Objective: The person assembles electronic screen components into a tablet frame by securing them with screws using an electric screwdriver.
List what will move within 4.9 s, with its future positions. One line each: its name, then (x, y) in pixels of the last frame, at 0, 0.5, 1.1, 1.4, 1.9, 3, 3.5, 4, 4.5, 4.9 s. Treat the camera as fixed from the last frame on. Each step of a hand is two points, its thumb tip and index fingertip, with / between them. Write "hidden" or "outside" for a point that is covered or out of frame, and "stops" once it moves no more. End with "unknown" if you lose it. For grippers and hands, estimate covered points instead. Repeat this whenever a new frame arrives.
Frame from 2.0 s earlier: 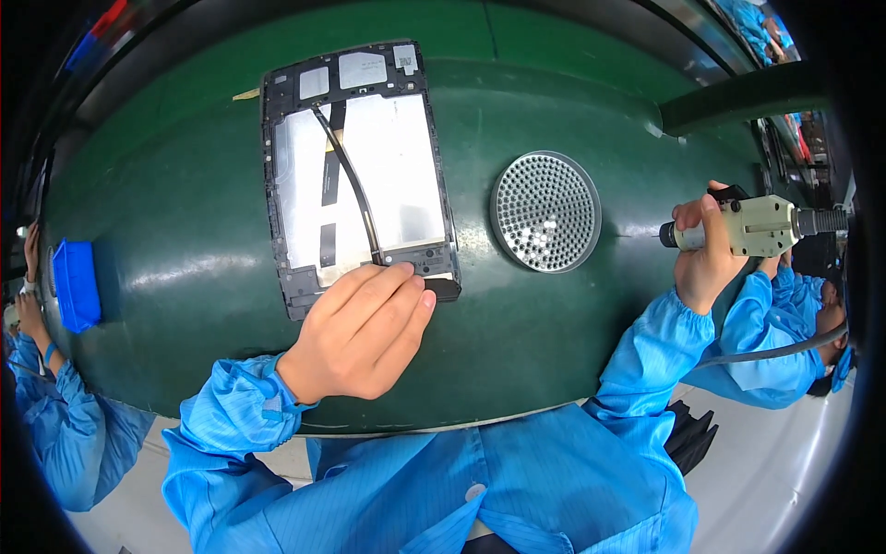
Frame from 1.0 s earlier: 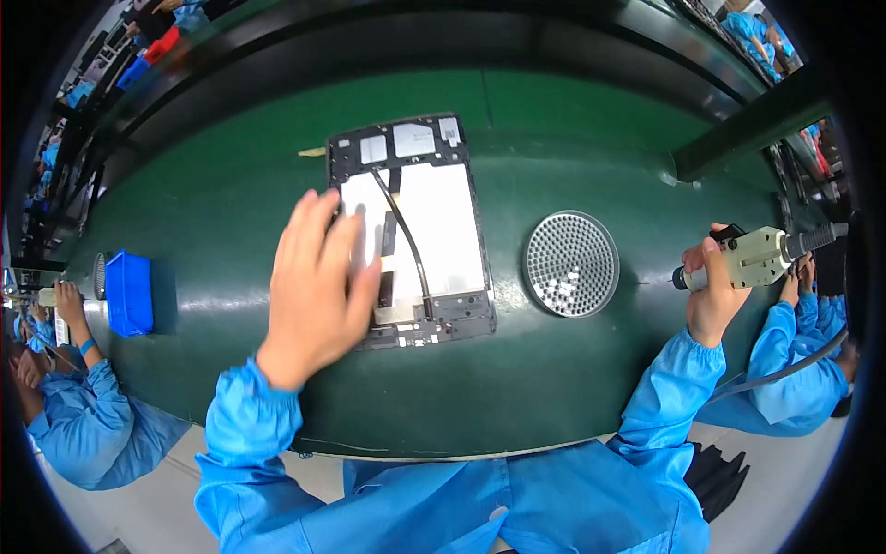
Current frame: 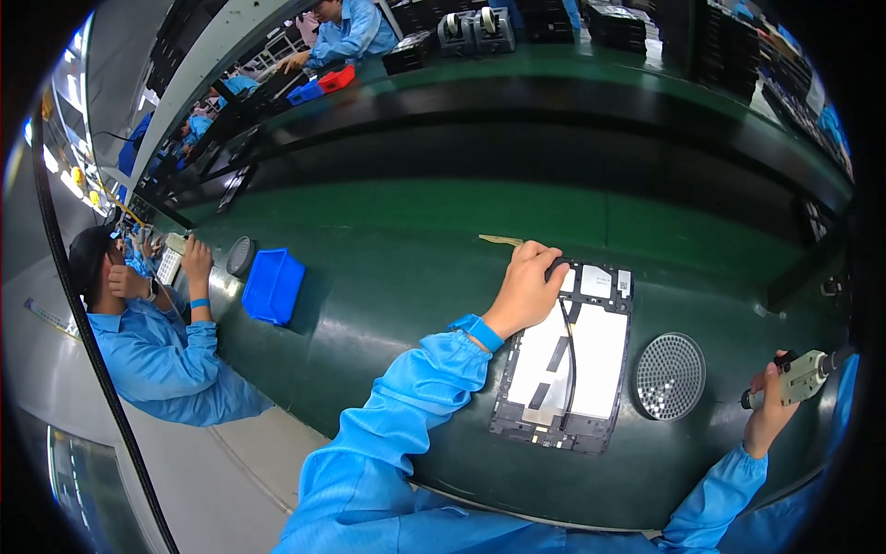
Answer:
pale green electric screwdriver: (798, 378) (798, 380) (804, 375) (801, 376) (807, 389) (741, 370) (748, 387) (685, 405) (689, 400) (698, 416)
black tablet frame with silver panel: (568, 356) (569, 354) (569, 354) (580, 327) (580, 323) stops
left hand: (563, 269)/(557, 254) (554, 377)/(556, 326) (524, 410)/(542, 387) (559, 429)/(576, 413) (566, 427)/(590, 414) (578, 419)/(600, 412) (580, 417)/(601, 408) stops

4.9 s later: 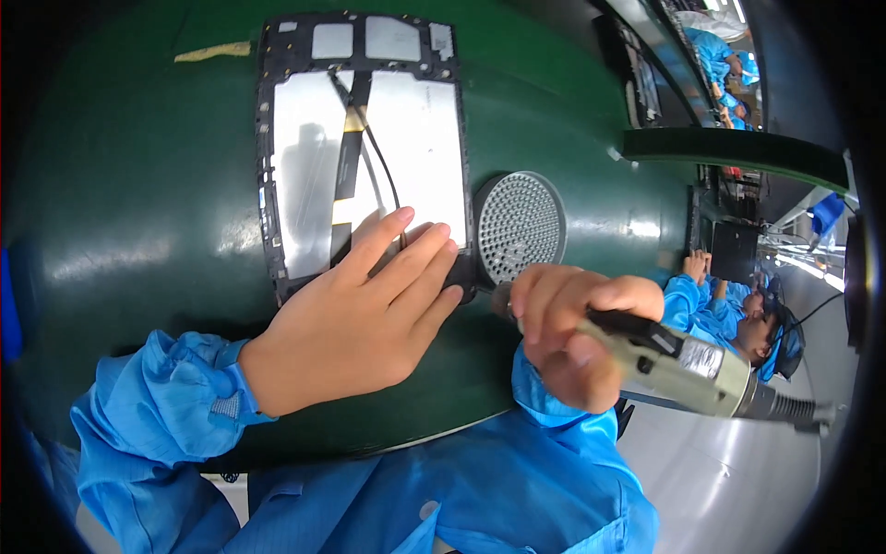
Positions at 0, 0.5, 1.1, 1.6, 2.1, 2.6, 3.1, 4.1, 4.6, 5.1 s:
pale green electric screwdriver: (662, 360) (681, 287) (674, 284) (635, 406) (623, 399) (633, 380) (686, 306) (671, 263) (665, 260) (666, 256)
black tablet frame with silver panel: (364, 159) (369, 159) (369, 166) (373, 168) (365, 172) (350, 148) (371, 167) (376, 170) (379, 173) (339, 37)
left hand: (416, 323)/(441, 292) (410, 318)/(437, 291) (399, 316)/(423, 297) (393, 318)/(408, 303) (394, 325)/(405, 309) (421, 318)/(421, 293) (434, 301)/(428, 281) (417, 323)/(422, 305) (411, 318)/(424, 290) (320, 166)/(320, 97)
right hand: (583, 350)/(624, 295) (617, 265)/(640, 216) (605, 258)/(627, 214) (534, 388)/(588, 331) (531, 385)/(569, 319) (524, 365)/(552, 305) (643, 276)/(663, 242) (639, 241)/(652, 225) (631, 237)/(646, 223) (636, 234)/(649, 219)

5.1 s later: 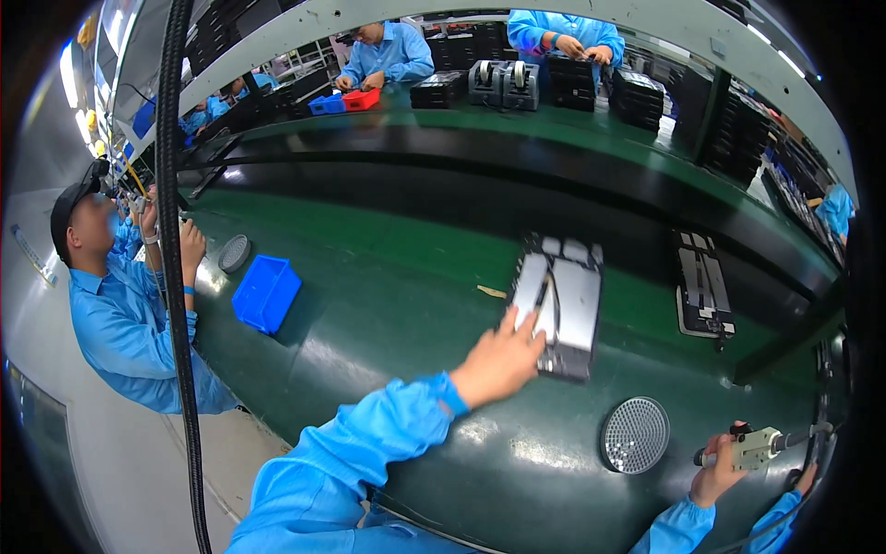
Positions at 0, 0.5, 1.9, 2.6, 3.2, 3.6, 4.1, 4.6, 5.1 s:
pale green electric screwdriver: (750, 450) (749, 452) (756, 449) (754, 443) (761, 457) (757, 447) (762, 426) stops
black tablet frame with silver panel: (554, 305) (509, 228) (471, 218) stops
black tablet frame with silver panel: (702, 283) (702, 283) (702, 283) (702, 283) (685, 274) (672, 320) (613, 401) (587, 406) (591, 403)
left hand: (531, 372)/(540, 334) (485, 279)/(489, 244) (506, 296)/(487, 256) (615, 334)/(626, 290) (629, 297)/(653, 281) (542, 337)/(579, 318) (500, 451)/(524, 434) (536, 496)/(556, 485) (557, 483)/(572, 471)
right hand: (726, 437)/(739, 423) (726, 438)/(739, 425) (740, 434)/(750, 422) (729, 436)/(745, 411) (733, 447)/(750, 428) (736, 441)/(756, 421) (738, 419)/(752, 403) stops

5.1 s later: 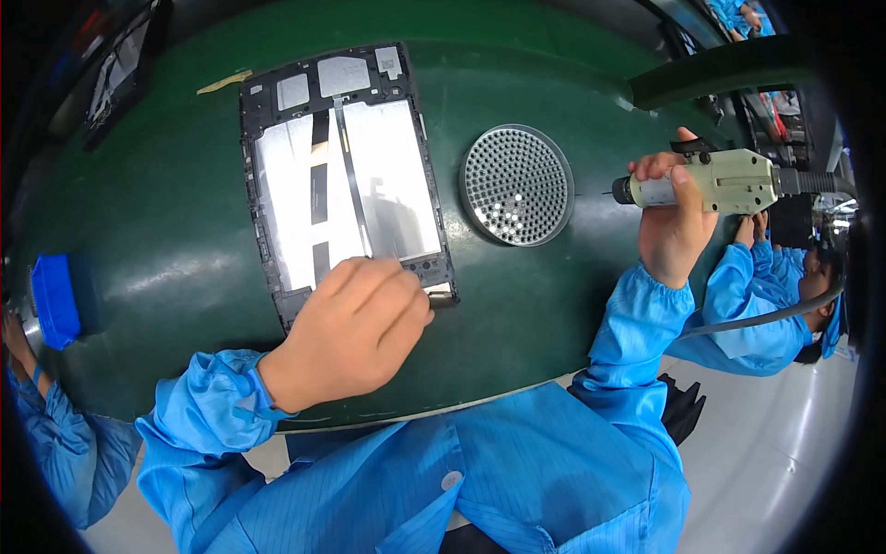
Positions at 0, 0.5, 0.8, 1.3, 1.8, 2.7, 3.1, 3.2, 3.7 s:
pale green electric screwdriver: (723, 183) (716, 188) (722, 188) (721, 222) (673, 191) (699, 217) (613, 316) (606, 320) (596, 306)
black tablet frame with silver panel: (343, 187) (334, 180) (338, 178) (354, 158) (351, 155) (347, 163) (337, 169) stops
left hand: (408, 316)/(420, 292) (415, 320)/(422, 300) (414, 322)/(415, 312) (401, 312)/(427, 293) (414, 305)/(443, 282) (416, 304)/(440, 282) (414, 310)/(433, 282) stops
right hand: (678, 167)/(678, 129) (679, 173)/(678, 131) (683, 175)/(682, 132) (664, 202)/(674, 145) (599, 195)/(622, 143) (641, 224)/(667, 147) (526, 330)/(557, 262) (518, 331)/(549, 260) (520, 321)/(545, 254)

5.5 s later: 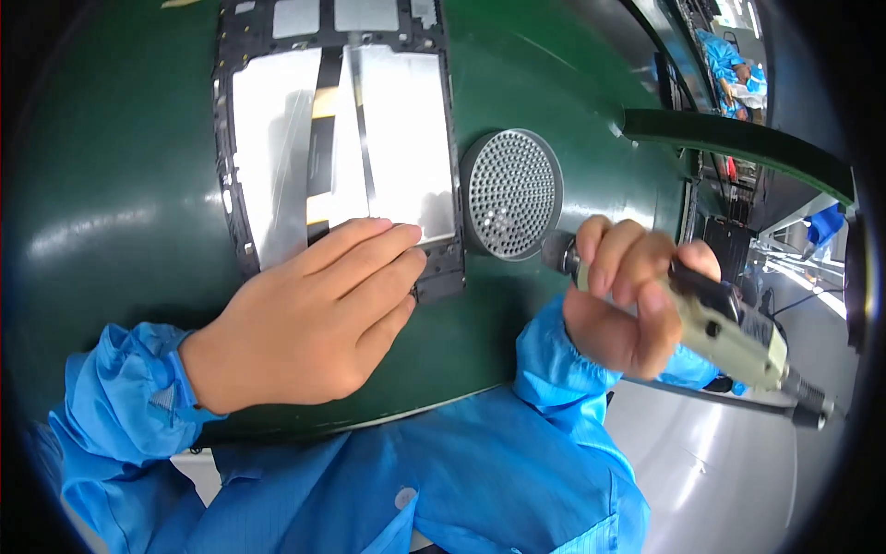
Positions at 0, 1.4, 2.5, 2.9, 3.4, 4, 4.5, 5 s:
pale green electric screwdriver: (713, 325) (634, 391) (670, 218) (665, 220) (660, 223) (661, 218) (664, 214) (665, 208)
black tablet frame with silver panel: (339, 145) (277, 153) (322, 129) (336, 136) (345, 53) outside outside outside
left hand: (387, 316)/(399, 293) (416, 331)/(411, 302) (410, 299)/(404, 272) (381, 287)/(406, 211) (343, 198)/(362, 128) outside outside outside
right hand: (645, 295)/(695, 238) (533, 360)/(560, 304) (643, 192)/(648, 181) (632, 199)/(645, 182) (626, 201)/(639, 187) (625, 198)/(640, 181) (627, 191)/(637, 175) (630, 186)/(638, 170)

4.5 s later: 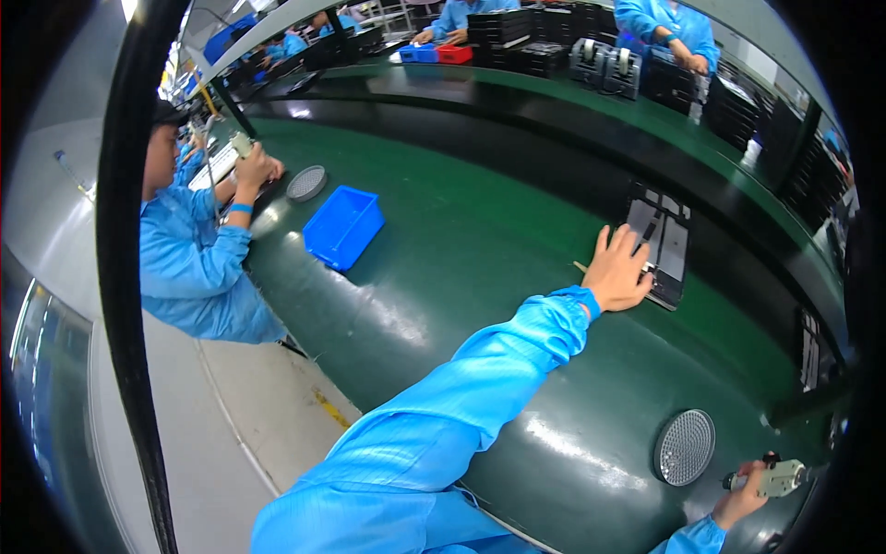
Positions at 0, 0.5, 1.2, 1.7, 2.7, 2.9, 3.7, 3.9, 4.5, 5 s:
black tablet frame with silver panel: (653, 245) (637, 236) (617, 224) (591, 209) (591, 209) (591, 209) (591, 209) (591, 209) (577, 200) (577, 204)
left hand: (644, 276)/(642, 246) (647, 287)/(650, 263) (649, 286)/(652, 259) (649, 290)/(653, 268) (640, 289)/(635, 283) (638, 287)/(636, 280) (647, 285)/(632, 271) (646, 288)/(631, 268) (593, 259)/(589, 224) (658, 325)/(657, 275)
right hand: (757, 462)/(768, 449) (760, 458)/(771, 446) (762, 456)/(772, 444) (763, 457)/(773, 445) (751, 462)/(765, 459) (750, 461)/(764, 455) (761, 465)/(771, 455) (763, 464)/(772, 454) (768, 461)/(765, 464) (771, 474)/(771, 477)

